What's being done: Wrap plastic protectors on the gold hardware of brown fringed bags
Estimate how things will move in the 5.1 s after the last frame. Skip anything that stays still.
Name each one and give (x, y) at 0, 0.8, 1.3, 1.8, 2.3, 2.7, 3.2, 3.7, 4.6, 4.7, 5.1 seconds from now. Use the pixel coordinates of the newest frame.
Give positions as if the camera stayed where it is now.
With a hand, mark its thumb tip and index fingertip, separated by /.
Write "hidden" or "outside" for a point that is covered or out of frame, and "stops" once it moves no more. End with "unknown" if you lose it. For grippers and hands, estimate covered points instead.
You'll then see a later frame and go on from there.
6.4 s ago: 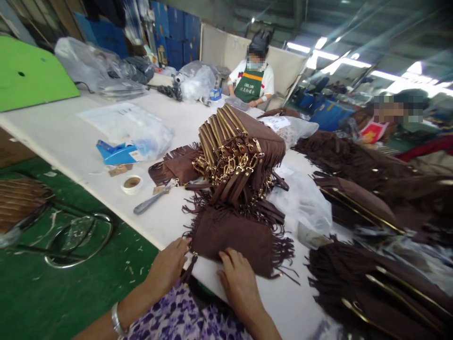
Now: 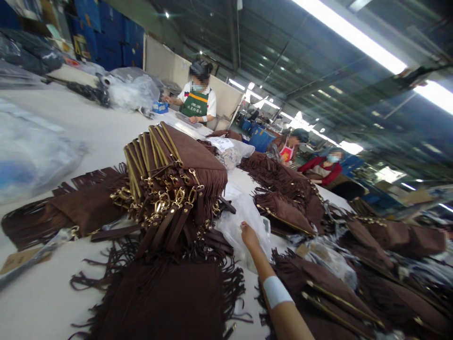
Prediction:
small clear plastic protector sleeve: hidden (220, 264) outside outside outside outside outside outside outside outside outside
brown fringed bag with gold hardware: (168, 300) (168, 306) (169, 312) stops
right hand: (236, 224)/(239, 222) (224, 269)/(224, 266) outside outside outside outside outside outside outside outside outside

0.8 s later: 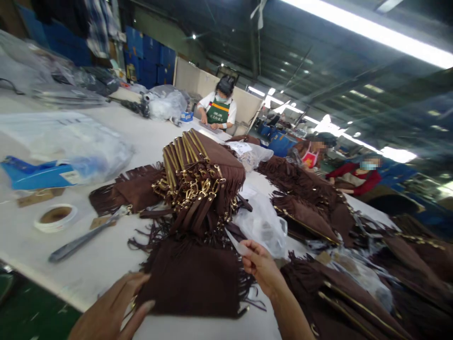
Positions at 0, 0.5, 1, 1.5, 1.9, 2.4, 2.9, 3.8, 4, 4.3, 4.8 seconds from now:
small clear plastic protector sleeve: (238, 245) (175, 312) outside outside outside outside outside outside outside outside outside
left hand: (155, 298)/(158, 268) (161, 312)/(159, 320) outside outside outside outside outside outside outside outside outside
right hand: (241, 247)/(241, 248) (189, 314)/(181, 317) (161, 337)/outside outside (142, 339)/(141, 339) outside/(140, 315) outside outside outside (130, 329)/(132, 335) outside

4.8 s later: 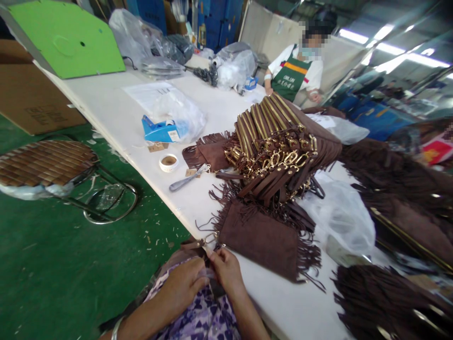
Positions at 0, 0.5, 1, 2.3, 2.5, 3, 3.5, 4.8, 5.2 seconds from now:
small clear plastic protector sleeve: (205, 274) (201, 269) (196, 265) (204, 270) (203, 271) (206, 272) (208, 269) (212, 266) (214, 259)
left hand: (206, 278)/(210, 272) (207, 268)/(209, 269) (198, 267)/(202, 263) (204, 274)/(207, 272) (203, 270)/(205, 272) (211, 258)/(211, 275) (212, 264)/(216, 266) (216, 252)/(217, 256) unknown
right hand: (210, 250)/(215, 263) (212, 250)/(214, 261) (215, 248)/(217, 259) (216, 246)/(217, 259) (216, 247)/(217, 260) (216, 248)/(220, 260) (217, 248)/(220, 260) (224, 255)/(223, 264) (223, 253)/(221, 261)

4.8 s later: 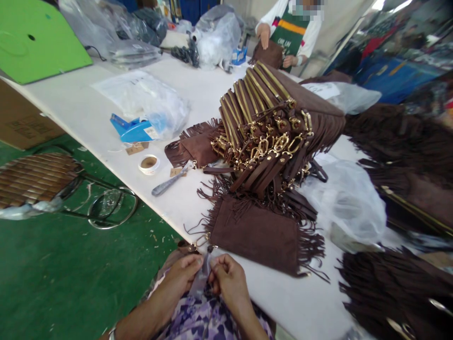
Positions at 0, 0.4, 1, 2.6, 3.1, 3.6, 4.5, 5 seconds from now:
small clear plastic protector sleeve: (202, 273) (203, 265) (204, 260) (206, 261) (209, 257) (207, 255) (205, 258) (203, 260)
right hand: (214, 259)/(214, 269) (213, 258)/(211, 266) (218, 260)/(205, 246) (220, 256)/(215, 255) (221, 254)/(218, 258) (214, 257)/(216, 261) (224, 256)/(221, 260) (217, 266)/(214, 274)

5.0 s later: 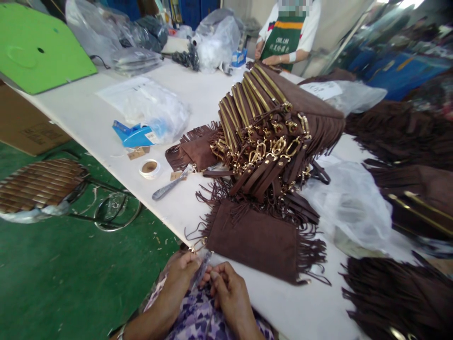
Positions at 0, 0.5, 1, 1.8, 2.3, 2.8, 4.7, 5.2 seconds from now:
small clear plastic protector sleeve: (202, 265) (208, 262) (208, 262) (209, 264) (207, 264) (202, 275) (198, 278) (198, 278)
right hand: (215, 271)/(213, 280) (219, 263)/(215, 271) (217, 256)/(213, 270) (218, 262)/(214, 270) (215, 260)/(214, 270) (220, 269)/(216, 266) (214, 275)/(204, 276) (211, 274)/(204, 281)

